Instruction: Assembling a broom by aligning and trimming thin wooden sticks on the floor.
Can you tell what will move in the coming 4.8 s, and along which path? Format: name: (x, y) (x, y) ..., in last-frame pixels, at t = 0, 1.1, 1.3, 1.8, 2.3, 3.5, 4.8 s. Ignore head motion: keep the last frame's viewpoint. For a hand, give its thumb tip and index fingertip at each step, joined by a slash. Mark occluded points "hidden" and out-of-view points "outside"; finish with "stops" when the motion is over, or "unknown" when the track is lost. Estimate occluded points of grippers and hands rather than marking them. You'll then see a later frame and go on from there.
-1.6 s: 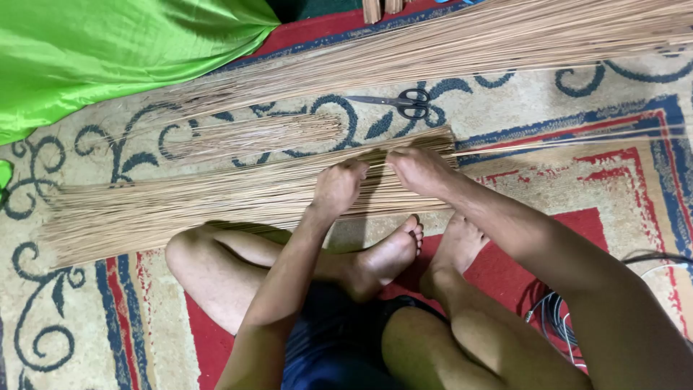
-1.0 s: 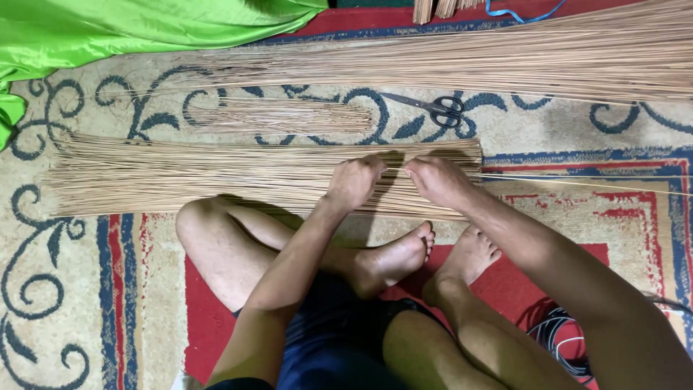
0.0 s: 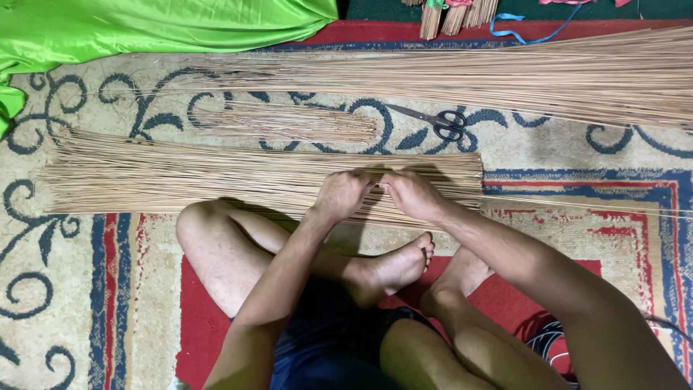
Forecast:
black-handled scissors: (435, 120) (435, 120) (435, 120) (435, 120) (429, 128) (366, 129) (346, 123)
few long thin wooden sticks: (493, 197) (480, 189) (480, 189) (490, 194) (473, 192) (461, 189) (446, 186)
left hand: (367, 188)/(366, 189) (299, 158)/(273, 133) (336, 169)/(330, 152) (337, 163)/(338, 149) (338, 160)/(337, 145) (348, 150)/(350, 139) (342, 147)/(345, 136)
right hand: (388, 189)/(384, 190) (377, 172)/(372, 176) (373, 171)/(368, 177) (392, 153)/(391, 149) (438, 144)/(447, 135) (373, 146)/(394, 133) (357, 132)/(371, 124)

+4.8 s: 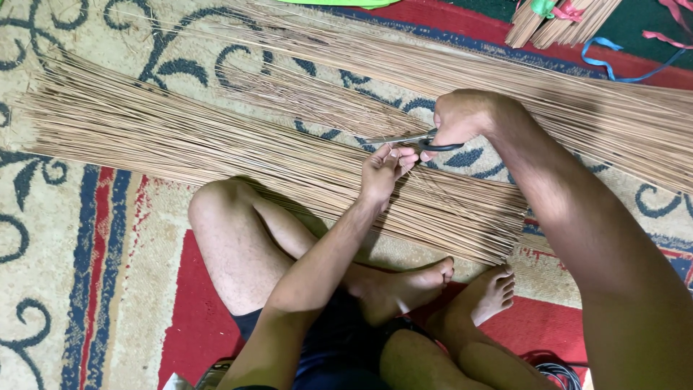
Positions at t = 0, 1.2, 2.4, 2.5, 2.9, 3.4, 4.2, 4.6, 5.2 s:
black-handled scissors: (422, 139) (460, 124) (480, 142) stops
few long thin wooden sticks: (500, 225) (515, 229) (559, 239) (560, 241) (566, 246) (534, 230) (447, 200) (413, 188) (348, 180)
left hand: (395, 151)/(399, 139) (386, 155)/(392, 141) (356, 144)/(298, 135) (409, 165)/(396, 136) (422, 201)/(430, 196) (447, 205)/(451, 188) (438, 204)/(436, 191) (394, 199)/(404, 198) (421, 211)/(429, 213)
right hand: (433, 154)/(448, 146) (479, 147)/(485, 142) (458, 198)/(453, 201) (458, 199)/(452, 201) (470, 214)/(458, 206) (480, 213)/(467, 197) (474, 215)/(466, 213) (484, 219)/(476, 215) (473, 216)/(465, 216)

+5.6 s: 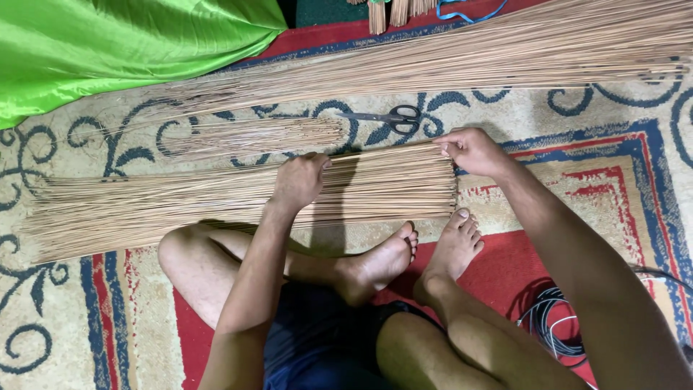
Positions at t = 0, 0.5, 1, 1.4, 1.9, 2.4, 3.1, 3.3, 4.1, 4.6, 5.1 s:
few long thin wooden sticks: hidden hidden hidden hidden hidden hidden hidden hidden (351, 87) (373, 114) (374, 141)
left hand: (320, 169)/(324, 170) (337, 170)/(343, 168) (345, 175)/(336, 155) (347, 181)/(339, 159) (347, 182)/(339, 158) (345, 182)/(337, 158) (293, 104)/(289, 97) (290, 99)/(291, 96) (293, 92)/(292, 91) (329, 126)/(332, 127) (320, 153)/(321, 150)
right hand: (444, 149)/(433, 147) (448, 157)/(443, 153) (451, 139)/(451, 140) (450, 130)/(453, 146) (436, 136)/(448, 142) (401, 112)/(428, 106) (330, 98)/(330, 88) (332, 97)/(331, 89) (336, 92)/(338, 88) (349, 123)/(349, 121) (415, 141)/(410, 140)

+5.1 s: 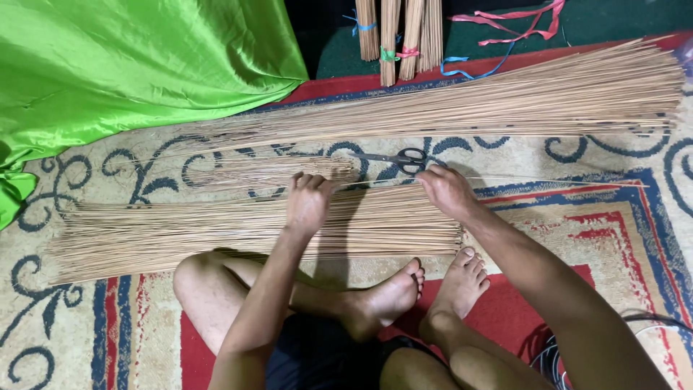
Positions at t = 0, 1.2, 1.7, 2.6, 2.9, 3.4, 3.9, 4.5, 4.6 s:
few long thin wooden sticks: (384, 181) (293, 200) (277, 207) (262, 204) (262, 205) (260, 207) (243, 212) (208, 208) (208, 208)
left hand: (335, 190)/(335, 187) (347, 202)/(345, 202) (378, 208)/(382, 203) (382, 205)/(385, 202) (382, 205)/(385, 205) (378, 205)/(381, 205) (360, 195)/(373, 192) (327, 205)/(332, 211) (325, 211)/(330, 218)
right hand: (423, 183)/(418, 181) (429, 200)/(429, 199) (403, 203)/(404, 204) (451, 200)/(449, 197) (447, 201)/(445, 199) (452, 202)/(448, 199) (455, 178)/(451, 168) (403, 207)/(424, 201) (401, 212)/(421, 207)

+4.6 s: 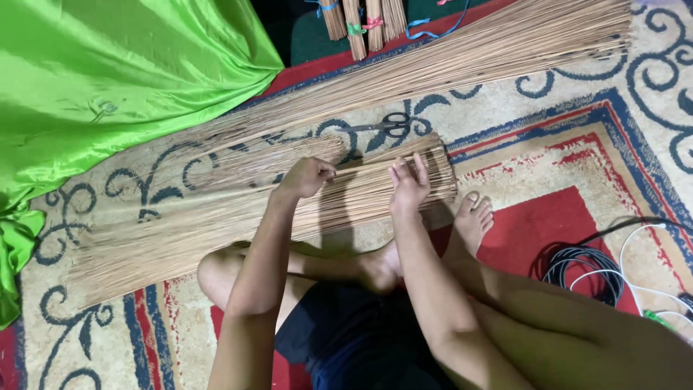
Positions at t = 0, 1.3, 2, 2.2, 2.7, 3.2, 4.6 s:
few long thin wooden sticks: (222, 192) (257, 214) (300, 201) (323, 186) (370, 181) (423, 163) (447, 159)
left hand: (329, 176)/(335, 181) (354, 191)/(356, 199) (347, 189)/(350, 197) (325, 190)/(327, 199) (342, 195)/(344, 201) (351, 193)/(353, 197) (345, 194)/(346, 197)
right hand: (398, 162)/(416, 154) (379, 171)/(380, 164) (377, 174)/(378, 167) (408, 162)/(409, 155) (395, 172)/(398, 164) (376, 177)/(378, 168) (388, 173)/(393, 163)

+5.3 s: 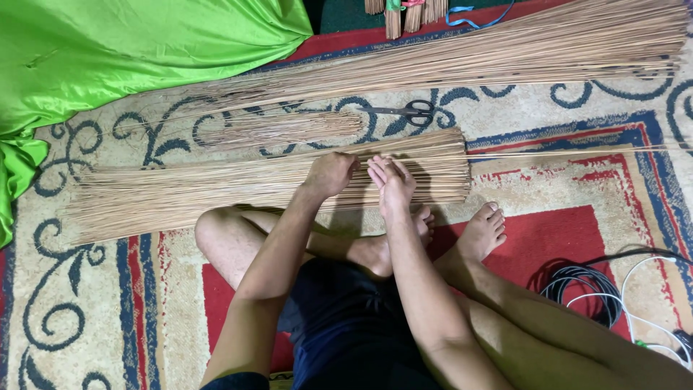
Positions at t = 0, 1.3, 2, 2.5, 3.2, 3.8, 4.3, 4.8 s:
few long thin wooden sticks: (476, 157) (461, 168) (466, 169) (472, 169) (473, 169) (470, 171) (462, 163) (449, 171)
left hand: (352, 171)/(354, 171) (309, 171)/(312, 164) (286, 164)/(287, 160) (317, 162)/(318, 151) (310, 154)/(308, 140) (312, 149)/(309, 139) (312, 146)/(312, 139) (321, 143)/(320, 134)
right hand: (386, 160)/(386, 158) (371, 168)/(366, 170) (380, 166)/(375, 169) (381, 166)/(375, 166) (381, 166)/(374, 165) (379, 167)/(373, 167) (421, 119)/(422, 112) (421, 131)/(425, 119)

